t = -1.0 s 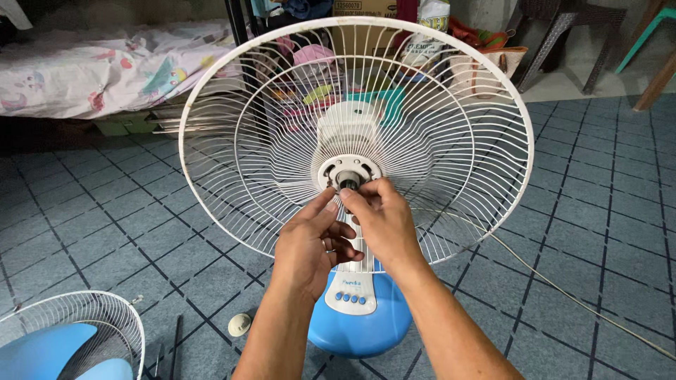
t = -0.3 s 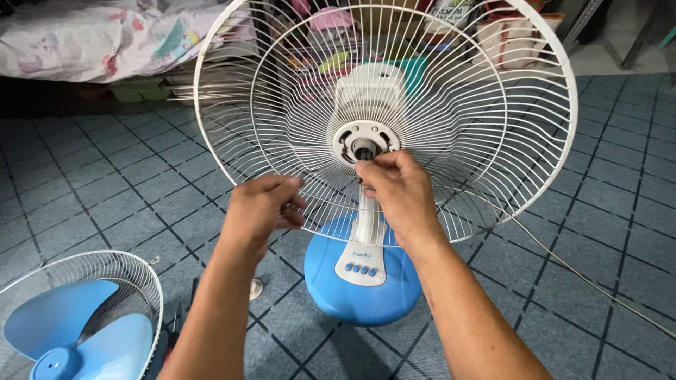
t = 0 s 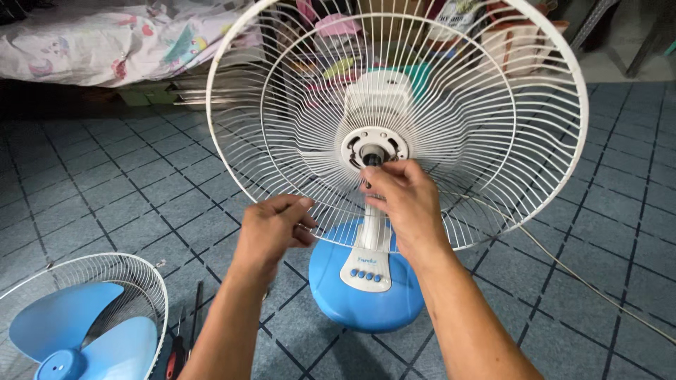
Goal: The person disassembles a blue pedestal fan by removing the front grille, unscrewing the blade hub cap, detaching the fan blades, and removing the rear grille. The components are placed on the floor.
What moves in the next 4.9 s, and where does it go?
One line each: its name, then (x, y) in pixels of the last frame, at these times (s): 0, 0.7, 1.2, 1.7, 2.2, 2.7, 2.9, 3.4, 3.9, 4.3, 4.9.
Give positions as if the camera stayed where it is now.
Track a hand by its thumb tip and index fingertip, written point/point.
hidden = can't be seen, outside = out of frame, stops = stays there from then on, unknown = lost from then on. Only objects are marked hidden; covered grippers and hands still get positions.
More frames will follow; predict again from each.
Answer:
left hand: (308, 199)/(316, 203) (374, 168)/(385, 186) (371, 170)/(388, 187) (379, 176)/(392, 188) (368, 187)/(383, 195) (328, 196)/(336, 201) (326, 204)/(332, 207) (328, 210)/(333, 212) (249, 240)/(254, 243) (197, 312)/(193, 313) (206, 316)/(208, 315)
right hand: (370, 170)/(374, 169) (392, 168)/(381, 171) (394, 170)/(383, 169) (395, 171)/(378, 176) (375, 167)/(376, 178) (388, 169)/(397, 160) (390, 169)/(398, 161) (392, 165)/(389, 163) (300, 242)/(295, 242) (235, 289)/(234, 293) (259, 265)/(256, 269)

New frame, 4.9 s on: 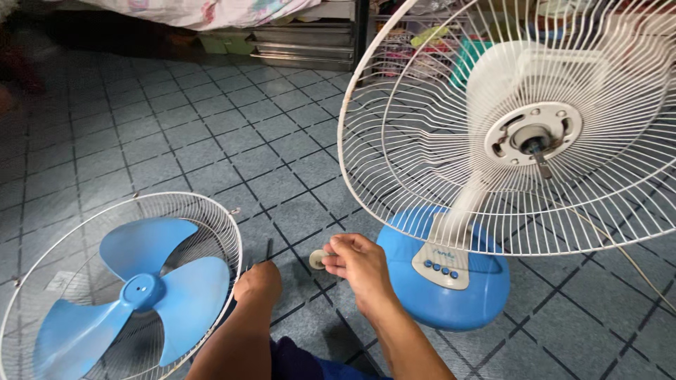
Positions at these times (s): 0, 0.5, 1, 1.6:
red-handled screwdriver: (268, 259) (275, 271) (271, 257) (308, 218)
left hand: (268, 275)/(269, 274) (277, 258)/(270, 255) (283, 249)/(289, 261) (318, 205)/(324, 212)
right hand: (336, 239)/(330, 241) (301, 242)/(297, 244) (293, 238)/(290, 238) (391, 209)/(370, 207)

